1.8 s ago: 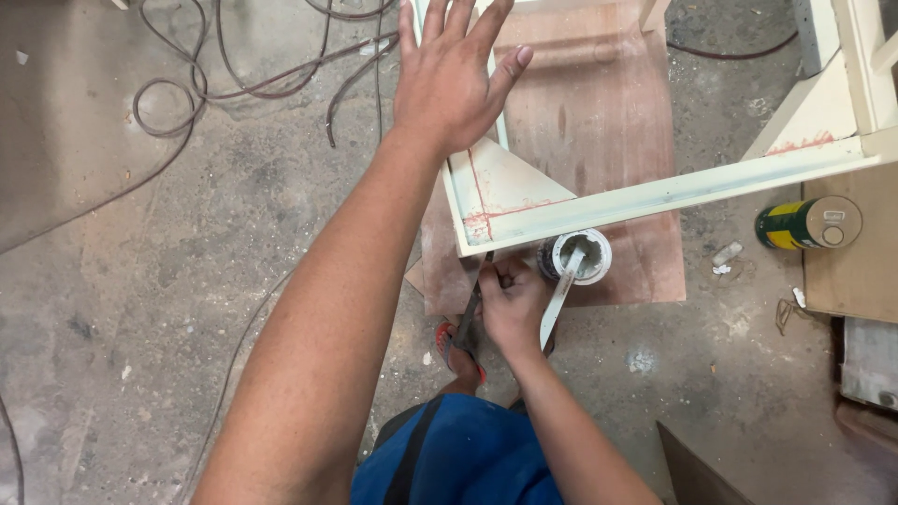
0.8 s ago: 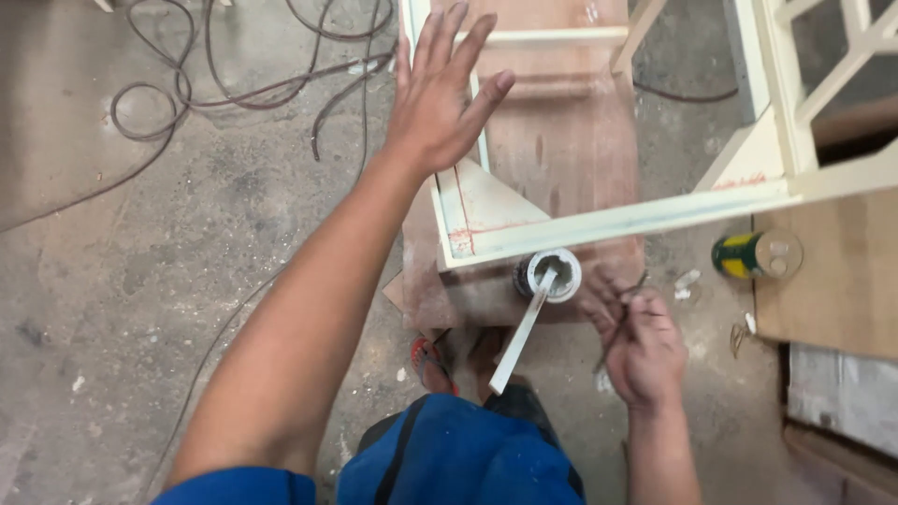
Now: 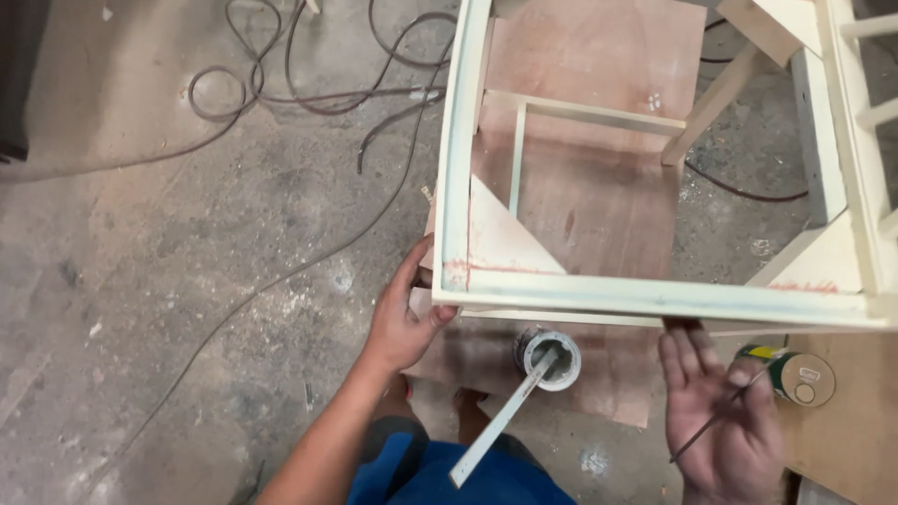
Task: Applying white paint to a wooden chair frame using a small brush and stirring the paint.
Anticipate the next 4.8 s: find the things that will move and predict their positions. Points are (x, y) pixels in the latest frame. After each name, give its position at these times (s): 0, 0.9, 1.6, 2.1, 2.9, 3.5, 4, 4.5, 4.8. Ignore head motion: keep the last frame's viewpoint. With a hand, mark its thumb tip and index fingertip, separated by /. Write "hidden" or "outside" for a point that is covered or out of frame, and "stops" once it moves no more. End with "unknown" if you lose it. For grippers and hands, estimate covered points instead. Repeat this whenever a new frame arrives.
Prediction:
cream wooden chair frame: (666, 175) (695, 116) (656, 43) (662, 33) (676, 20) (720, 19) (715, 20) (707, 30) (700, 28)
thin dark metal applicator blade: (718, 415) (596, 292) (569, 122) (563, 104) (590, 144) (602, 138) (640, 65) (620, 39) (607, 40)
left hand: (450, 307)/(429, 239) (477, 149)/(463, 125) (507, 3)/(504, 3) outside/(500, 0) (503, 6)/(491, 4) outside/(503, 26) outside/(481, 52) outside/(454, 59) outside/(470, 63)
right hand: (759, 378)/(734, 383) (600, 281)/(594, 283) (577, 139)/(564, 110) (570, 136)/(556, 99) (584, 151)/(586, 130) (592, 143)/(597, 115) (650, 83)/(649, 63) (616, 56)/(629, 50) (601, 49)/(614, 33)

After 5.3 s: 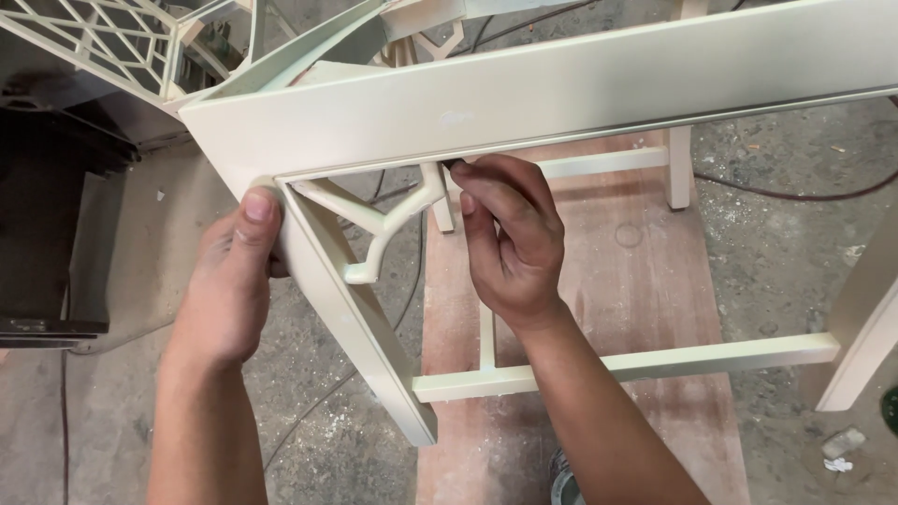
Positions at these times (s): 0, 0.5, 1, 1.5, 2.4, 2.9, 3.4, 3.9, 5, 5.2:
cream wooden chair frame: (575, 126) (573, 126) (567, 128) (559, 134) (550, 163) (532, 162) (459, 196) (369, 216) (307, 234) (310, 236)
thin dark metal applicator blade: (455, 166) (466, 167) (464, 176) (516, 235) (456, 223) (448, 222) (423, 261) (426, 325) (429, 340) (425, 327)
left hand: (259, 197)/(301, 251) (259, 203)/(309, 245) (260, 205)/(312, 244) (273, 200)/(294, 253) (282, 217)/(322, 252) (273, 222)/(331, 234) (262, 245)/(298, 181) (291, 296)/(297, 192) (259, 307)/(297, 200) (263, 308)/(295, 200)
right hand: (472, 196)/(459, 176) (484, 195)/(470, 175) (482, 208)/(472, 186) (502, 229)/(526, 212) (458, 232)/(466, 238) (451, 234)/(457, 244) (424, 274)/(429, 286) (434, 263)/(418, 280) (440, 266)/(421, 292) (435, 264)/(418, 283)

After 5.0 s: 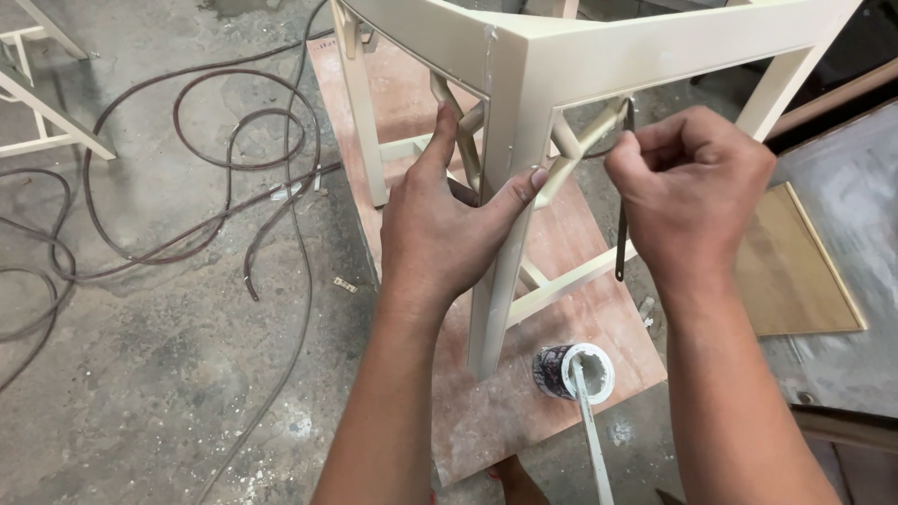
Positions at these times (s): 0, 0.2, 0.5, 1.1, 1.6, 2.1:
thin dark metal applicator blade: (624, 192) (612, 186) (624, 186) (667, 178) (638, 188) (629, 185)
right hand: (624, 130)/(624, 149) (616, 132)/(613, 146) (628, 129)/(626, 143) (641, 114)/(655, 130) (626, 130)/(633, 148) (622, 128)/(626, 151)

